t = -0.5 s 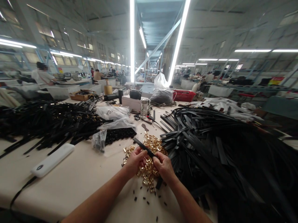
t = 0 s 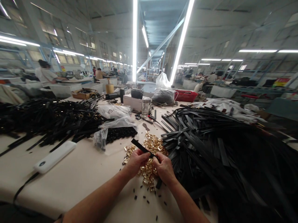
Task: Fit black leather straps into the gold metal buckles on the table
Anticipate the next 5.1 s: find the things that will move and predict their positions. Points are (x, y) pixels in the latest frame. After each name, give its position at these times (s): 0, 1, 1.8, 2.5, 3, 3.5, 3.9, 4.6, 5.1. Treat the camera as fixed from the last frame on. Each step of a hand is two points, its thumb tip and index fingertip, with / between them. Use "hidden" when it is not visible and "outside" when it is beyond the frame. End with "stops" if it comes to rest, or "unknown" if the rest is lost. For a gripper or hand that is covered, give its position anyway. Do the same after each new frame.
black leather strap: (146, 151) (144, 150) (136, 142) hidden hidden hidden hidden hidden hidden
black leather strap: hidden hidden hidden hidden hidden hidden hidden (187, 137) (146, 151)
left hand: (150, 154)/(149, 154) (149, 151)/(154, 153) (134, 135)/(135, 139) (129, 137)/(125, 132) (132, 140)/(133, 139) (144, 149)/(146, 148) (143, 149)/(145, 148) (143, 148)/(144, 146) (140, 143)/(141, 141)
right hand: (154, 158)/(154, 163) (152, 156)/(149, 151) (158, 155)/(157, 152) (162, 151)/(161, 150) (160, 153)/(158, 153) (158, 155)/(155, 156) (191, 145)/(193, 142) (192, 141)/(188, 136) (152, 154)/(154, 162)

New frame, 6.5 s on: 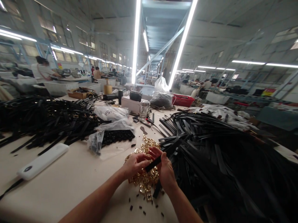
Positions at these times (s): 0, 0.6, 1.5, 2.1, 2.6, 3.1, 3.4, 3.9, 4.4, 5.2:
black leather strap: (154, 164) (156, 158) (152, 163) (155, 165) (159, 155) (152, 162) (151, 163) (156, 160) (152, 162) (153, 162)
left hand: (150, 163)/(152, 161) (150, 164)/(150, 164) (144, 161)/(146, 163) (150, 164)/(152, 161) (147, 165)/(148, 177) (145, 156)/(144, 161) (146, 157)/(144, 163) (134, 147)/(133, 151) (120, 144)/(122, 144) (125, 139)/(126, 139)
right hand: (165, 152)/(153, 148) (167, 149)/(161, 146) (150, 165)/(149, 161) (152, 164)/(153, 166) (161, 158)/(160, 160) (151, 163)/(149, 158) (149, 164)/(147, 160) (156, 160)/(156, 163) (154, 162)/(154, 165) (154, 162)/(153, 164)

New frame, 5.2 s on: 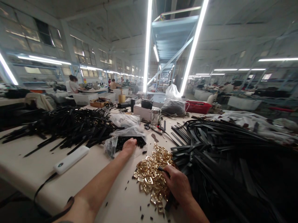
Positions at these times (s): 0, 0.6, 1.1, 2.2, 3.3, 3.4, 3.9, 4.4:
small black keeper loop: hidden (156, 162) (158, 164) (158, 165) (157, 166) (158, 167) (160, 172) hidden
left hand: (136, 146)/(137, 146) (155, 161)/(153, 161) (157, 164)/(157, 161) (158, 165)/(158, 164) (156, 165)/(155, 163) (157, 167)/(157, 165) (160, 171)/(160, 169) (160, 170)/(157, 170)
right hand: (165, 171)/(164, 174) (166, 168)/(164, 168) (164, 169)/(162, 170) (163, 169)/(163, 173) (164, 169)/(165, 174) (164, 169)/(167, 176) (165, 170)/(168, 178) (159, 174)/(159, 171)

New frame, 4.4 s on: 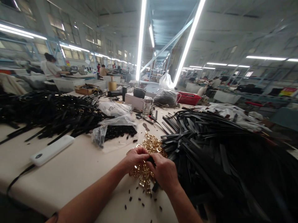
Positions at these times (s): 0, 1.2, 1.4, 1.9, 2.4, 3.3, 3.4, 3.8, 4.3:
black leather strap: (151, 160) (154, 155) (156, 154) (153, 156) stops
gold metal buckle: hidden hidden hidden hidden (140, 148) (145, 152) stops
left hand: (150, 156)/(147, 157) (130, 139)/(130, 139) (133, 148)/(132, 147) (133, 150)/(134, 151) (142, 147)/(141, 145) (146, 150)/(145, 151) (146, 150)/(144, 151) (146, 153)/(145, 149) (145, 150)/(143, 149)
right hand: (149, 161)/(149, 158) (156, 156)/(157, 161) (156, 155)/(157, 159) (154, 156)/(156, 161) (152, 157)/(152, 162) (152, 157)/(151, 159) stops

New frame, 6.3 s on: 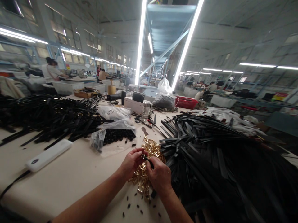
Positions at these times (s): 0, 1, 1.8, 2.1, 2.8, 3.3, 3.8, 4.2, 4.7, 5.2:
black leather strap: (149, 160) (148, 158) (146, 160) (145, 160) (148, 160) (147, 159) (143, 157) (145, 156) (150, 164) (155, 161)
gold metal buckle: (144, 157) (147, 157) (145, 161) (144, 160) (145, 158) (149, 160) stops
left hand: (143, 153)/(143, 150) (148, 158)/(148, 155) (145, 161)/(145, 156) (148, 164)/(149, 159) (144, 154)/(144, 153) (150, 160)/(151, 158) (147, 160)/(149, 158) (148, 160)/(147, 157) (149, 161)/(150, 160) (146, 161)/(146, 158)
right hand: (149, 161)/(147, 163) (151, 160)/(150, 163) (148, 164)/(147, 169) (146, 163)/(149, 170) (150, 163)/(151, 169) (151, 163)/(149, 167) (148, 164)/(147, 169) (148, 161)/(150, 168) (148, 163)/(150, 170) (159, 155)/(155, 156)

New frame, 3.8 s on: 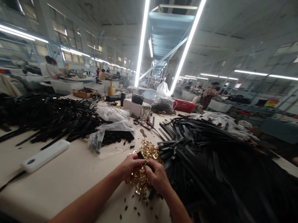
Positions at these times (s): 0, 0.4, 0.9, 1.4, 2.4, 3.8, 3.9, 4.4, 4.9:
black leather strap: (142, 159) (144, 158) (149, 166) (154, 163) (151, 149) (157, 144) (156, 144) (154, 144) (149, 146)
gold metal buckle: (145, 162) (146, 161) (146, 162) (146, 162) (150, 157) (159, 155) (158, 155) (157, 156) (152, 158)
left hand: (147, 162)/(148, 160) (147, 162)/(146, 159) (148, 163)/(149, 162) (146, 163)/(145, 160) (152, 164)/(151, 167) (114, 142)/(119, 141) (116, 143)/(120, 141) (120, 140)/(121, 141) (141, 151)/(140, 149)
right hand: (147, 166)/(146, 171) (147, 162)/(149, 170) (147, 164)/(149, 172) (158, 157)/(154, 158) (150, 158)/(145, 157) (159, 157)/(158, 163) (159, 157)/(158, 163) (158, 158)/(156, 163) (153, 160)/(152, 166)

